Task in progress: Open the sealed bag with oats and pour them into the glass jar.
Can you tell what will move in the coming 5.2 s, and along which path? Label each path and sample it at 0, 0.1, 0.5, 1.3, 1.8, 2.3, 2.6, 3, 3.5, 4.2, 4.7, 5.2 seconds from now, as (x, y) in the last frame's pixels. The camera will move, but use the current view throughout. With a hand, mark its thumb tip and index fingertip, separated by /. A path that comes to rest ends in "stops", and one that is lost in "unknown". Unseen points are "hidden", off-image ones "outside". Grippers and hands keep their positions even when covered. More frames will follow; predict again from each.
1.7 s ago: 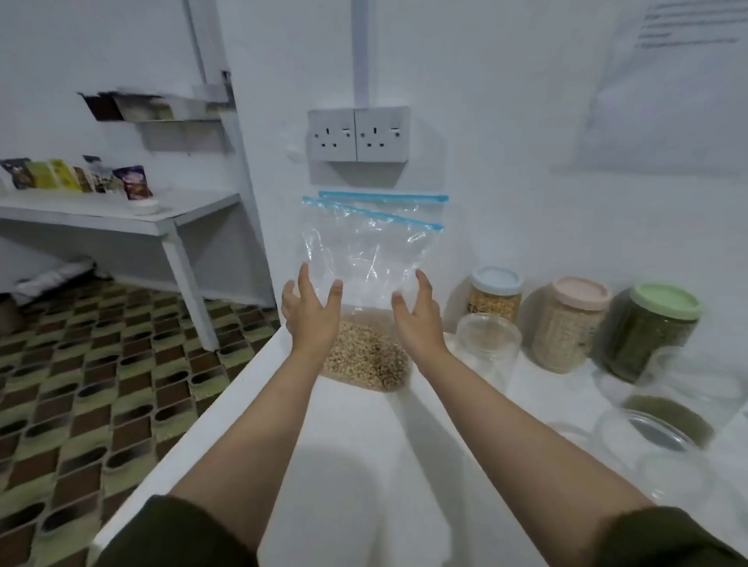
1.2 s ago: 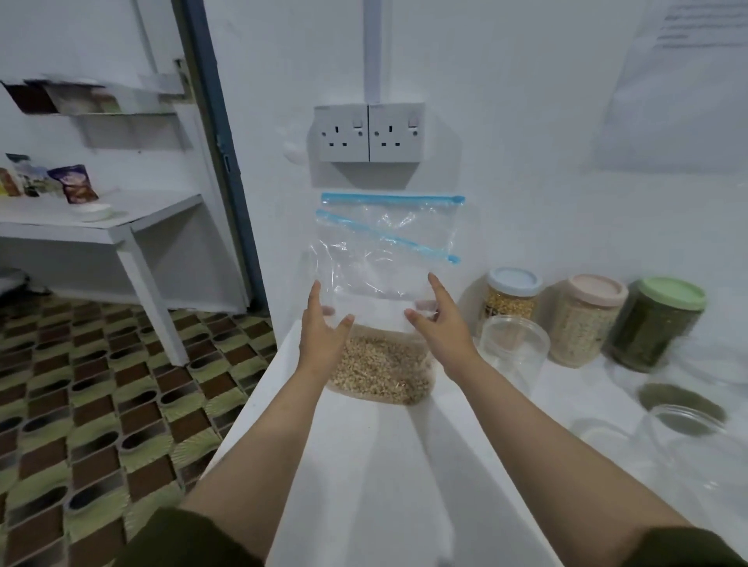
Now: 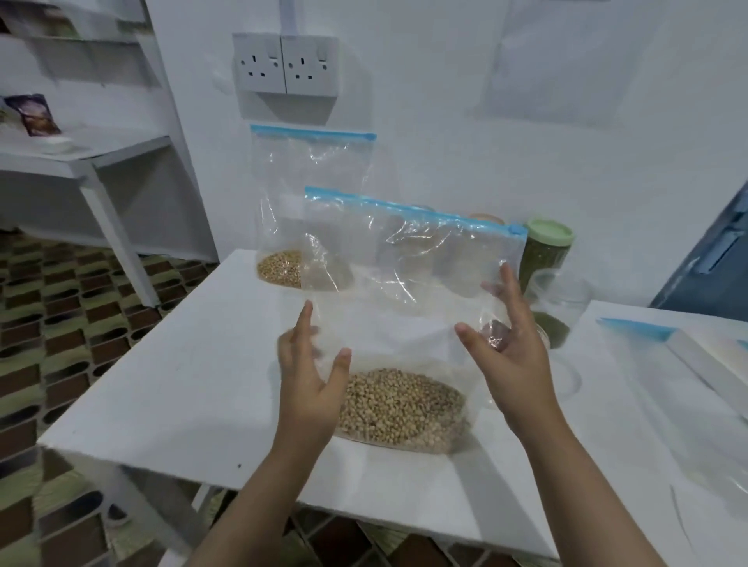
clear zip bag of oats with blue seal: (403, 333) (398, 334) (391, 331) (419, 337) (432, 346) (439, 342) (439, 340) (452, 340) (440, 341) (426, 315) (417, 306) (419, 330)
left hand: (345, 350)/(314, 303) (347, 352)/(323, 305) (466, 265)/(466, 222) (464, 224)/(459, 228) (367, 236)/(369, 235) (355, 207)/(363, 208) (385, 203)/(393, 203) (416, 203)/(419, 187) (386, 313)/(379, 276) (373, 276)/(348, 233) (355, 263)/(331, 225) (334, 289)/(286, 268)
right hand: (460, 323)/(501, 261) (464, 312)/(502, 253) (500, 270)/(515, 218) (536, 231)/(532, 213) (569, 260)/(567, 241) (603, 267)/(600, 249) (551, 279)/(547, 251) (469, 263)/(467, 208) (461, 244)/(464, 197) (462, 250)/(489, 196) (464, 254)/(512, 188) (469, 282)/(502, 222)

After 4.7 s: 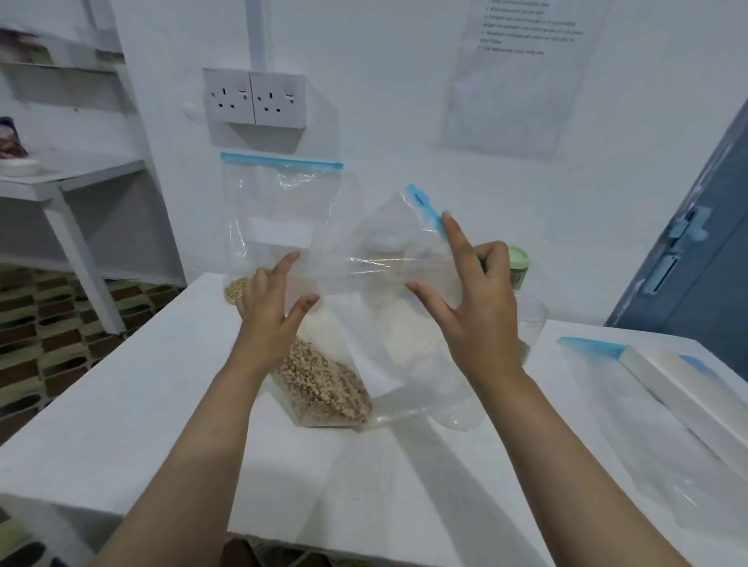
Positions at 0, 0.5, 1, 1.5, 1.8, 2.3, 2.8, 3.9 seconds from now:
clear zip bag of oats with blue seal: (374, 327) (378, 350) (382, 352) (392, 355) (397, 353) (396, 338) (386, 240) (411, 243)
left hand: (314, 285)/(292, 249) (293, 312)/(249, 291) (294, 313)/(255, 285) (305, 310)/(277, 279) (321, 318)/(284, 282) (326, 287)/(280, 253) (330, 176)/(279, 140) (374, 154)/(326, 98)
right hand: (415, 276)/(455, 215) (420, 303)/(447, 246) (436, 304)/(472, 249) (446, 312)/(469, 251) (454, 314)/(485, 255) (454, 296)/(487, 239) (467, 223)/(511, 172) (484, 253)/(549, 204)

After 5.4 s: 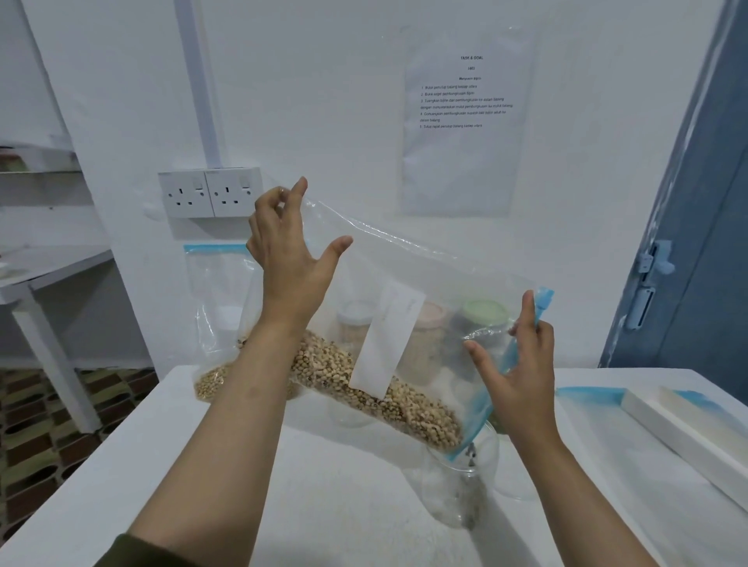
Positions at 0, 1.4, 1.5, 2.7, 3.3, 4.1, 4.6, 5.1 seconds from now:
left hand: (350, 233)/(302, 182) (359, 232)/(312, 178) (359, 231)/(312, 178) (360, 232)/(316, 180) (361, 229)/(316, 178) (365, 228)/(321, 176) stops
right hand: (471, 343)/(534, 288) (483, 343)/(540, 295) (482, 342)/(538, 294) (482, 347)/(545, 298) (485, 349)/(547, 298) (488, 345)/(548, 297) (489, 346)/(549, 300) (496, 342)/(551, 297)

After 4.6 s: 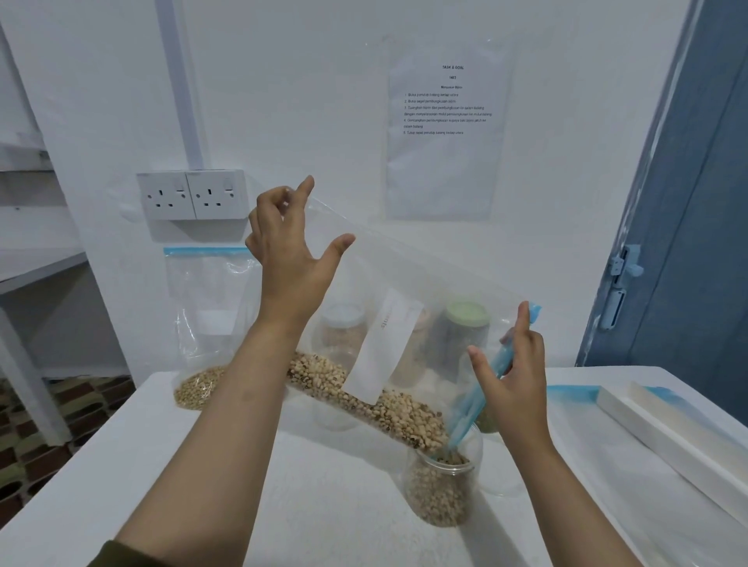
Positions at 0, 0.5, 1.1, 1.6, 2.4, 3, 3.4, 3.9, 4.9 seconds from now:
left hand: (352, 233)/(308, 181) (352, 230)/(311, 177) (351, 228)/(308, 176) (350, 227)/(308, 174) (352, 228)/(316, 173) (354, 227)/(326, 182) (353, 227)/(323, 182) (354, 227)/(323, 180) (357, 223)/(319, 169)
right hand: (472, 346)/(528, 301) (479, 343)/(530, 298) (478, 335)/(526, 292) (478, 334)/(526, 291) (489, 350)/(529, 300) stops

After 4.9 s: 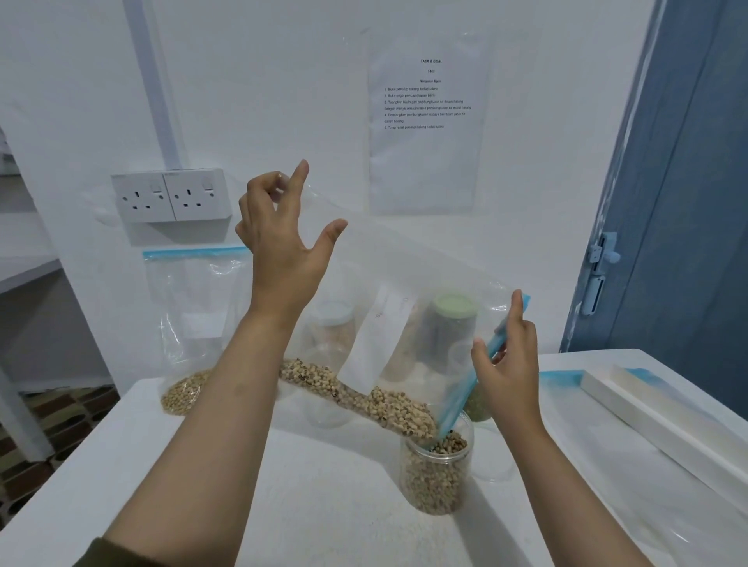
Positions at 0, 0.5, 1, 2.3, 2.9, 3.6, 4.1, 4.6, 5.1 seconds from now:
left hand: (342, 219)/(301, 165) (338, 218)/(297, 164) (339, 215)/(298, 162) (342, 216)/(303, 162) (344, 214)/(304, 161) (348, 213)/(307, 159) (350, 215)/(310, 161) (351, 212)/(317, 157) (338, 253)/(268, 184)
right hand: (479, 336)/(523, 289) (478, 332)/(520, 285) (479, 332)/(520, 285) (480, 333)/(522, 287) (481, 333)/(523, 288) (473, 353)/(501, 314) (408, 289)/(422, 242) (390, 269)/(391, 213) (395, 275)/(396, 224)

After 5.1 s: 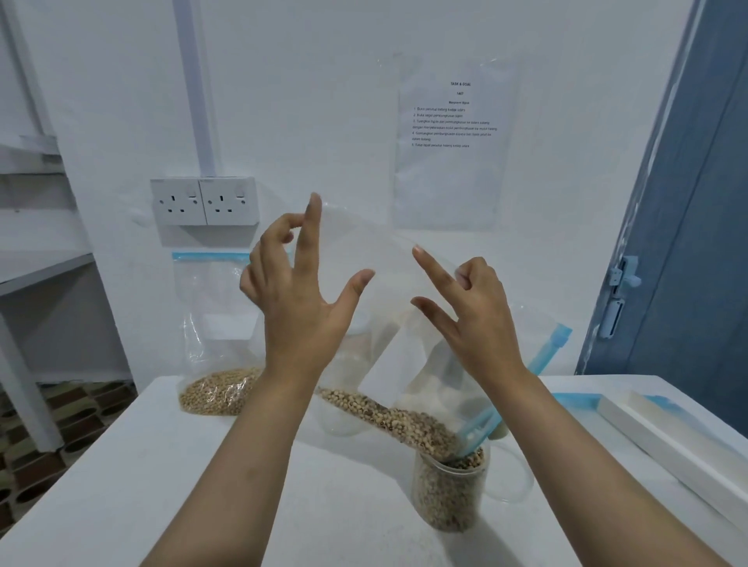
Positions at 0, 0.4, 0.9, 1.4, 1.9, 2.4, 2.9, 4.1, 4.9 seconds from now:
clear zip bag of oats with blue seal: (403, 339) (403, 337) (404, 333) (404, 330) (404, 327) (405, 324) (405, 323) (409, 316) (406, 326)
left hand: (371, 264)/(311, 197) (357, 322)/(280, 277) (357, 307)/(293, 254) (358, 299)/(295, 244) (359, 292)/(299, 237) (361, 288)/(300, 233) (361, 286)/(302, 230) (368, 275)/(312, 215) (351, 309)/(259, 275)
right hand: (423, 288)/(427, 239) (427, 288)/(433, 238) (433, 280)/(444, 229) (435, 277)/(451, 224) (436, 273)/(453, 223) (436, 271)/(451, 222) (436, 269)/(453, 222) (442, 269)/(464, 216) (441, 282)/(462, 232)

